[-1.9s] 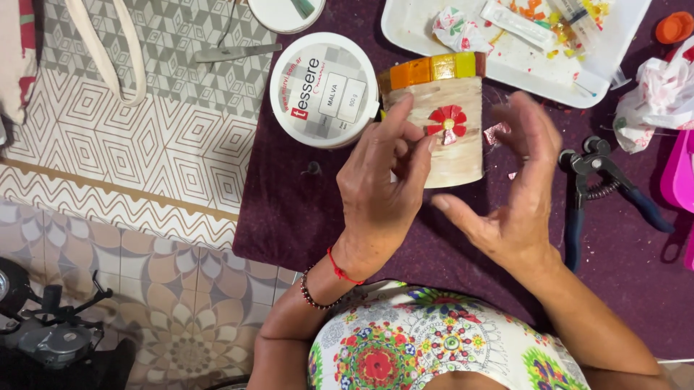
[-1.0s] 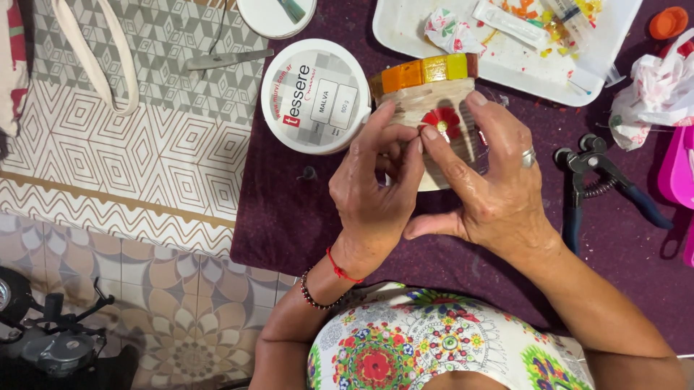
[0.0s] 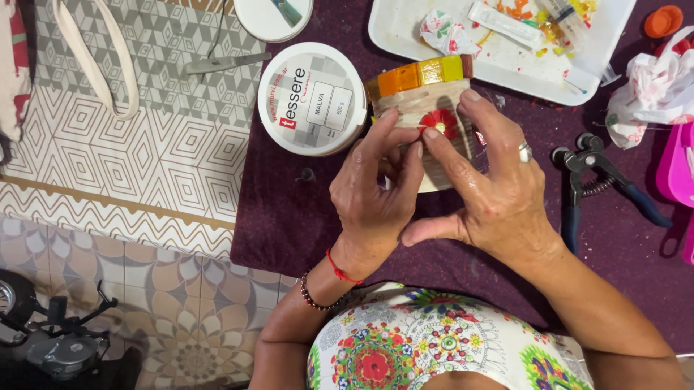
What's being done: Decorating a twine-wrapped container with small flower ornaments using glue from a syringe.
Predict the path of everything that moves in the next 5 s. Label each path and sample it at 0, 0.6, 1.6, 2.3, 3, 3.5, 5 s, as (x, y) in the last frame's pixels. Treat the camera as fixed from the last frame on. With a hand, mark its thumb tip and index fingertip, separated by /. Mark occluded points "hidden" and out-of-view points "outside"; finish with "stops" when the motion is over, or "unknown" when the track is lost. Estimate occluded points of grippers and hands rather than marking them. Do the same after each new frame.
left hand: (413, 141)/(391, 117) (415, 164)/(418, 149) (400, 183)/(380, 175) (410, 188)/(406, 171) (414, 172)/(415, 153) (413, 172)/(415, 152) (421, 169)/(390, 155)
right hand: (401, 244)/(429, 134) (564, 121)/(567, 107) (472, 170)/(473, 166) (458, 186)/(443, 149) (446, 190)/(450, 147) (444, 191)/(445, 145) (471, 175)/(493, 169)

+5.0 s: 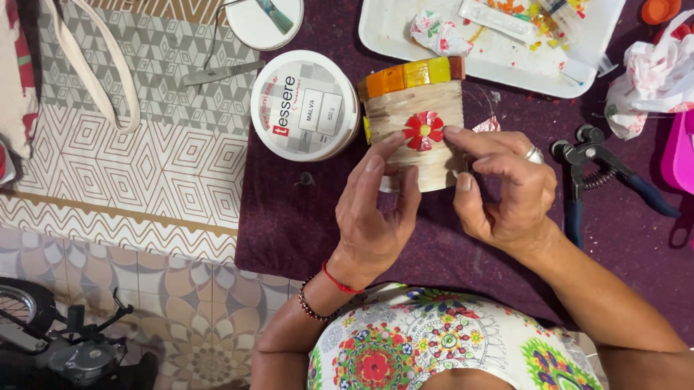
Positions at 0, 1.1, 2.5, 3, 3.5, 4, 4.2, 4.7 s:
left hand: (414, 172)/(380, 161) (425, 174)/(416, 172) (423, 168)/(396, 164) (430, 171)/(407, 115) (431, 172)/(406, 117) (431, 173)/(403, 121) (431, 182)/(393, 128) (428, 177)/(397, 126)
right hand: (463, 177)/(484, 170) (459, 176)/(473, 177) (453, 165)/(468, 155) (455, 164)/(471, 139) (457, 159)/(467, 136) (449, 187)/(444, 112) (432, 215)/(456, 153) (423, 209)/(457, 146)

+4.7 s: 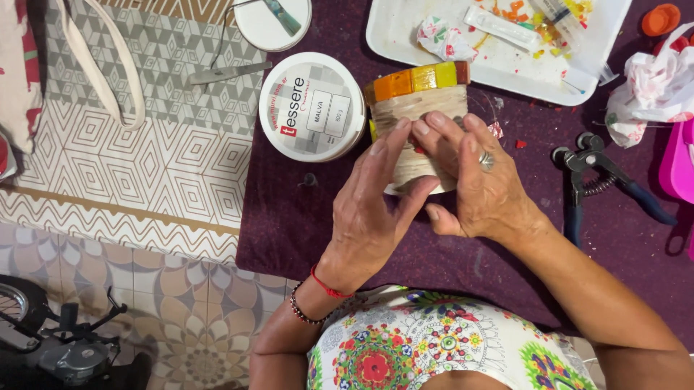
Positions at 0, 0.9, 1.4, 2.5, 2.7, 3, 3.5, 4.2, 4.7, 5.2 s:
left hand: (434, 179)/(404, 128) (424, 185)/(417, 184) (418, 170)/(408, 196) (421, 155)/(416, 168) (418, 157)/(419, 157) (415, 184)/(414, 191) (416, 174)/(423, 184) (416, 160)/(403, 186) (420, 156)/(401, 154) (424, 151)/(396, 169)
right hand: (428, 210)/(464, 148) (438, 206)/(508, 128) (445, 205)/(532, 130) (436, 199)/(524, 132) (436, 202)/(519, 132) (458, 200)/(470, 158) (453, 196)/(449, 141) (449, 193)/(472, 136) (444, 192)/(461, 136) (442, 195)/(459, 139)

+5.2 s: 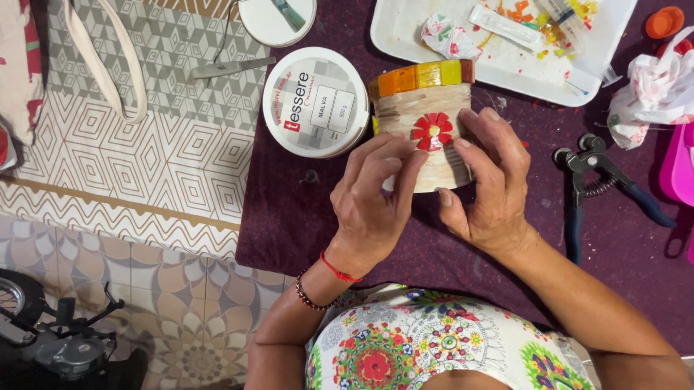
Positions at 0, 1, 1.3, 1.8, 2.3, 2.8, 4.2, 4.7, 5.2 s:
left hand: (427, 150)/(399, 167) (407, 160)/(398, 175) (394, 163)/(398, 172) (397, 162)/(391, 174) (407, 163)/(412, 127) (410, 164)/(414, 122) (444, 202)/(433, 139) (441, 200)/(416, 143) (433, 198)/(396, 155)
right hand: (444, 194)/(462, 138) (407, 223)/(411, 139) (403, 229)/(410, 140) (427, 245)/(515, 118) (402, 237)/(494, 133) (441, 262)/(551, 122) (429, 260)/(493, 123) (418, 245)/(456, 129) (411, 241)/(437, 125)

